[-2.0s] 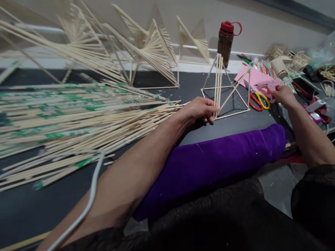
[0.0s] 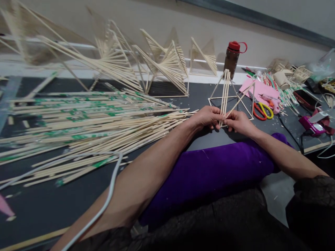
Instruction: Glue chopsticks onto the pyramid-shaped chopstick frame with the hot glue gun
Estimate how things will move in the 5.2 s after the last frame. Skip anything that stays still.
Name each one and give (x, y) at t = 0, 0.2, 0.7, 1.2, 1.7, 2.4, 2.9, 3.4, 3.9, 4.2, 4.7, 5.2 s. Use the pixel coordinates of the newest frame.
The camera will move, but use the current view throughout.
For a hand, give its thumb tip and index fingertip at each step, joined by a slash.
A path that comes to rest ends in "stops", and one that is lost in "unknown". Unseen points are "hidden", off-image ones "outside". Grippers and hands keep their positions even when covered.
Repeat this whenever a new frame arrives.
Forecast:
left hand: (229, 118)/(225, 119) (229, 118)/(225, 120) (231, 118)/(225, 119) (230, 117)/(224, 117) (227, 117)/(223, 117) (227, 118)/(223, 118) (228, 118)/(223, 119) (226, 118)/(222, 119) (226, 117)/(222, 119) (226, 117)/(223, 119) (229, 118)/(223, 119) (225, 110)/(222, 112)
right hand: (223, 122)/(223, 121) (223, 122)/(223, 121) (223, 122)/(223, 121) (223, 122)/(223, 122) (224, 122)/(224, 122) (226, 122)/(225, 123) (223, 121)/(226, 124) (223, 121)/(227, 125) (229, 116)/(234, 123) (223, 120)/(227, 123) stops

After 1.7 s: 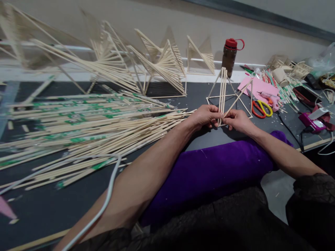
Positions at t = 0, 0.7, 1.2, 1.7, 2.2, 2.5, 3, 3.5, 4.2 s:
left hand: (225, 116)/(222, 116) (225, 116)/(221, 117) (226, 117)/(221, 118) (225, 116)/(220, 118) (224, 116)/(220, 118) (225, 116)/(221, 118) (228, 116)/(221, 118) (223, 109)/(220, 111) (186, 81)/(189, 86)
right hand: (223, 121)/(223, 121) (224, 120)/(224, 122) (221, 120)/(224, 123) (221, 120)/(226, 124) (227, 115)/(233, 121) (222, 119)/(226, 122) stops

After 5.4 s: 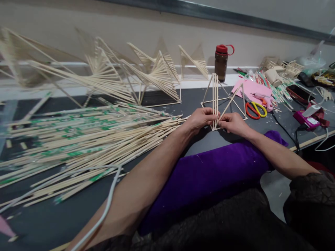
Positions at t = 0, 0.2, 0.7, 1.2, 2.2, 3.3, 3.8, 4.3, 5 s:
left hand: (221, 118)/(219, 116) (220, 118)/(219, 116) (220, 118)/(219, 116) (220, 117)/(219, 116) (221, 116)/(220, 116) (203, 110)/(202, 108) (209, 118)/(210, 115) (210, 122)/(214, 118) (206, 123)/(208, 122)
right hand: (218, 123)/(219, 127) (222, 122)/(222, 126) (243, 75)/(246, 89) (220, 79)/(217, 79) (217, 81)/(217, 81) (233, 119)/(243, 128) (225, 125)/(221, 116) (248, 143)/(248, 148) (244, 122)/(244, 121)

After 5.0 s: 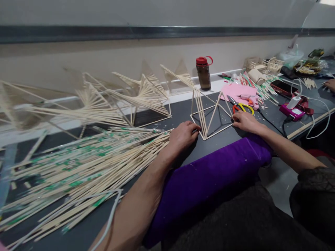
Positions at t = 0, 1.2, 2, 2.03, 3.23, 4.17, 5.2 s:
pyramid-shaped chopstick frame: (209, 114) (204, 119) (205, 118) (205, 118) (204, 116) stops
left hand: (198, 131)/(200, 130) (187, 123)/(190, 121) (189, 117)/(192, 119) (189, 117)/(192, 119) (197, 125)/(198, 120) (195, 119)/(196, 119) (189, 112)/(190, 113)
right hand: (234, 124)/(234, 122) (227, 133)/(227, 132) (196, 100)/(196, 96) (196, 99)/(196, 96) (194, 93)/(190, 93) (199, 100)/(204, 100) unknown

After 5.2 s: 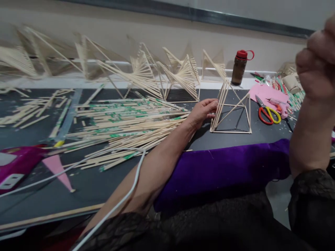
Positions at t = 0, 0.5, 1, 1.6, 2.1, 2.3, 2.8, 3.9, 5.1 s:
left hand: (221, 102)/(219, 103) (190, 105)/(187, 118) (204, 158)/(209, 159) (193, 225)/(192, 237) (209, 222)/(212, 233) (205, 220)/(208, 226) (199, 191)/(201, 186) (168, 137)/(170, 135) (161, 123)/(164, 122)

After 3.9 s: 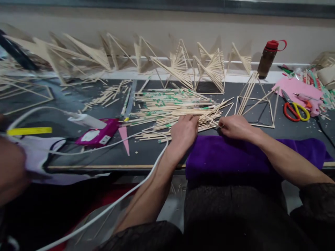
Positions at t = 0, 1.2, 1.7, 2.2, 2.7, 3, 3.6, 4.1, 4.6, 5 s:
wooden chopstick: hidden (193, 105) (228, 99) (247, 99) (248, 96) (245, 99) (238, 103) (209, 112) (208, 115) (208, 115)
wooden chopstick: hidden hidden hidden hidden hidden hidden (216, 107) (182, 69) (253, 86) (262, 78)
left hand: (197, 122)/(198, 121) (193, 109)/(195, 109) (223, 116)/(218, 115) (240, 133)/(239, 130) (220, 138)/(224, 137) (211, 121)/(210, 122) (207, 118)/(207, 121) (199, 107)/(192, 108) (248, 111)/(239, 113) (254, 107)/(245, 109)
right hand: (224, 129)/(221, 129) (223, 133)/(220, 135) (231, 97)/(227, 98) (249, 83)/(250, 90) (246, 91)/(249, 92) (243, 93)/(248, 93) (241, 96)/(245, 96) (213, 97)/(216, 97) (251, 64)/(255, 72) (268, 53)/(273, 54)

